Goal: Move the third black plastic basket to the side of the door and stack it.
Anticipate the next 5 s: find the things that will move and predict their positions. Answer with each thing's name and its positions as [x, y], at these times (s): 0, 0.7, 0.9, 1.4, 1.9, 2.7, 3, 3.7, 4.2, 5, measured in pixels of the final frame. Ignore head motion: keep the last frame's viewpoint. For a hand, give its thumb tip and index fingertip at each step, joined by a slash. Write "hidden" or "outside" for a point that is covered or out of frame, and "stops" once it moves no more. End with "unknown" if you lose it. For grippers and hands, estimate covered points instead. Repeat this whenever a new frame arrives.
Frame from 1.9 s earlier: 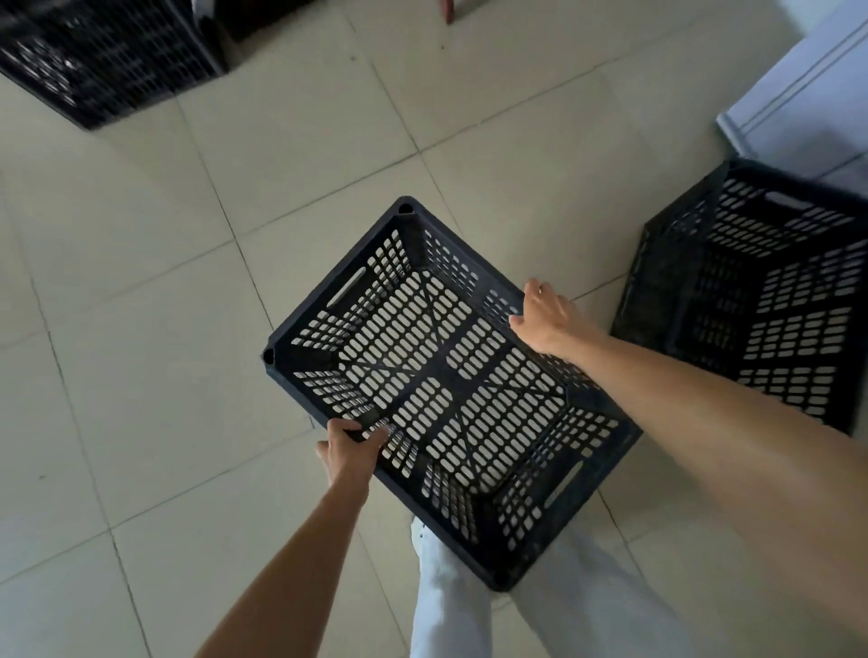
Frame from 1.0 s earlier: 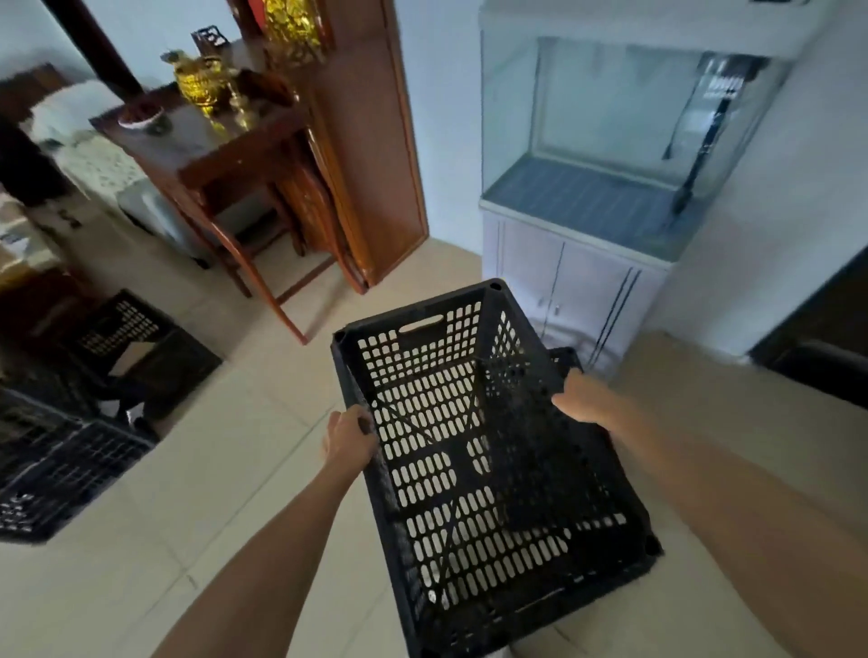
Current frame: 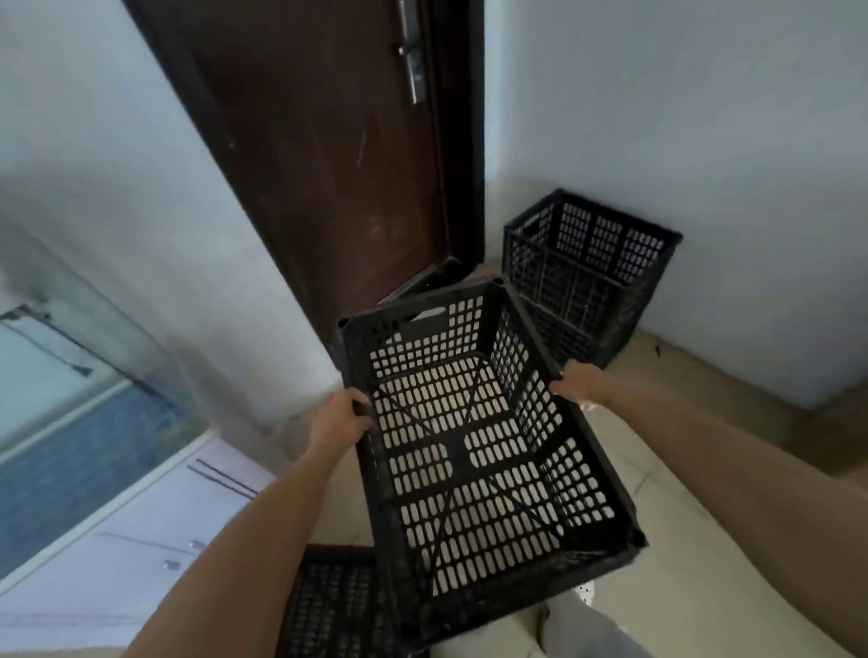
black plastic basket with white label: [475, 454] [594, 285] [602, 249] [627, 185] [639, 161] [623, 169] [629, 168] [643, 149] stops
left hand: [369, 422]/[371, 410] [514, 233]/[514, 228] [524, 205]/[524, 199] [553, 161]/[552, 154] [570, 155]/[566, 146] [554, 169]/[551, 168] [561, 168]/[553, 168] [662, 177]/[645, 175] [679, 170]/[659, 184] [648, 163]/[636, 172]
right hand: [548, 382]/[568, 374] [676, 245]/[682, 249] [679, 204]/[686, 210] [691, 144]/[698, 146] [674, 117]/[675, 119] [646, 124]/[639, 122] [648, 123]/[642, 124] [673, 154]/[653, 148] [683, 166]/[666, 175] [666, 163]/[647, 162]

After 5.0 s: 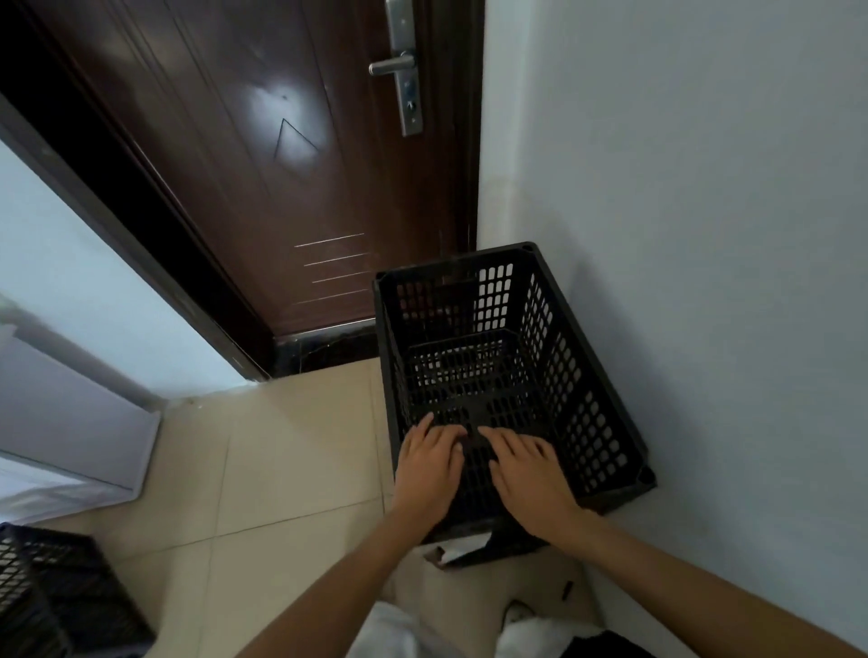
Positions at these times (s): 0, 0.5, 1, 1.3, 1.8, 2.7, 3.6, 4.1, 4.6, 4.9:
black plastic basket with white label: [498, 393] [454, 373] [468, 370] [467, 370] [469, 363] [470, 373] [460, 333] [457, 335] [455, 338] [432, 332]
left hand: [457, 441]/[462, 430] [384, 358]/[399, 345] [428, 362]/[446, 361] [427, 366]/[447, 364] [447, 364]/[470, 361] [544, 340]/[594, 331] [476, 268]/[508, 235] [448, 282]/[464, 249] [446, 285]/[467, 251] [422, 267]/[437, 245]
right hand: [491, 459]/[484, 427] [385, 374]/[419, 371] [374, 376]/[414, 371] [376, 375]/[412, 372] [415, 364]/[437, 376] [552, 367]/[598, 346] [500, 279]/[523, 240] [470, 277]/[478, 242] [470, 274]/[477, 242] [461, 266]/[459, 241]

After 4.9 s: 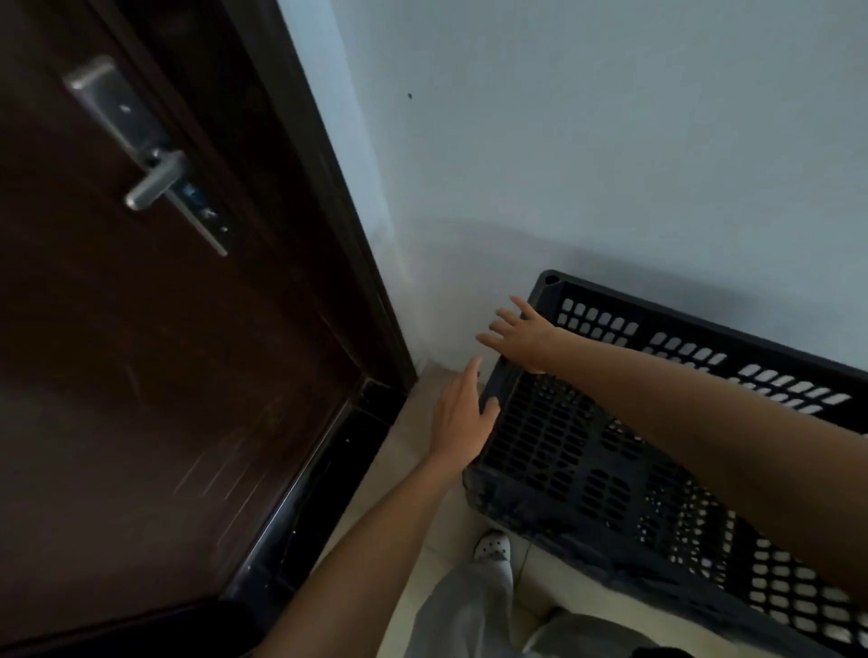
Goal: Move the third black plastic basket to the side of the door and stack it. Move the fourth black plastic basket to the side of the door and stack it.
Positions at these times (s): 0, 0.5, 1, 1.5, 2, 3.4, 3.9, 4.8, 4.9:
left hand: [496, 395]/[474, 354] [394, 626]/[370, 582] outside outside unknown
right hand: [517, 354]/[478, 329] [423, 517]/[397, 506] outside outside outside outside outside outside outside

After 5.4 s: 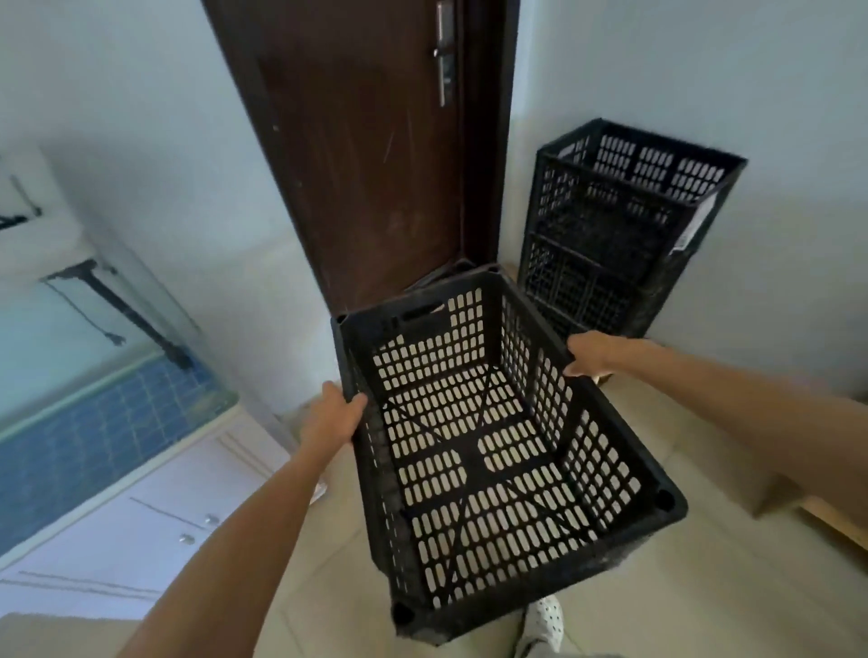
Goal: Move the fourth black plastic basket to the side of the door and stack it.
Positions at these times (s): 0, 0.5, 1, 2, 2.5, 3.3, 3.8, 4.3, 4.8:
black plastic basket: [488, 454] [606, 285] [655, 158] [679, 101] [685, 97] [686, 96] [705, 67] [685, 69] [688, 67]
left hand: [364, 392]/[352, 401] [497, 186]/[478, 192] [567, 60]/[554, 74] [601, 36]/[594, 47] [614, 39]/[602, 50] [632, 32]/[606, 27] [666, 36]/[650, 63] [660, 37]/[646, 61] [737, 36]/[725, 59]
right hand: [563, 371]/[572, 356] [716, 202]/[739, 207] [778, 62]/[808, 62] [737, 20]/[749, 24] [718, 14]/[721, 10] [716, 31]/[718, 8] [737, 23]/[712, 47] [722, 67]/[719, 55] [727, 67]/[732, 68]

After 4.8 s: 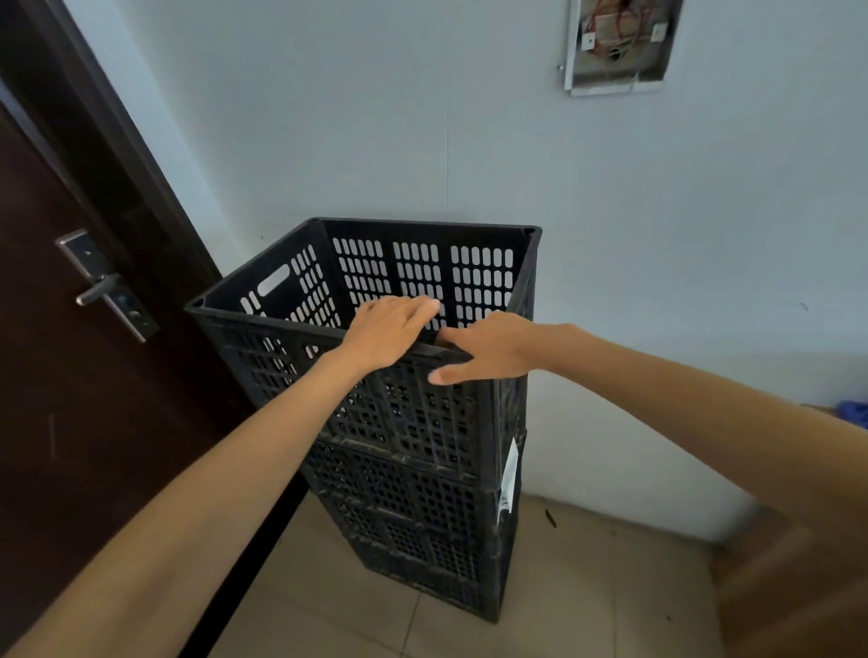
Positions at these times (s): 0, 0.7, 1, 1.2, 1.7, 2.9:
black plastic basket: [387, 346] [409, 342] [415, 339] [417, 332] [408, 339] [378, 329]
left hand: [429, 304]/[433, 317] [421, 299]/[433, 312] [551, 285]/[510, 301] [542, 304]/[514, 287] [496, 289]/[477, 276] [285, 269]/[283, 251]
right hand: [431, 373]/[445, 342] [483, 307]/[477, 315] [516, 260]/[506, 257] [521, 253]/[499, 261] [506, 245]/[488, 245] [295, 250]/[270, 232]

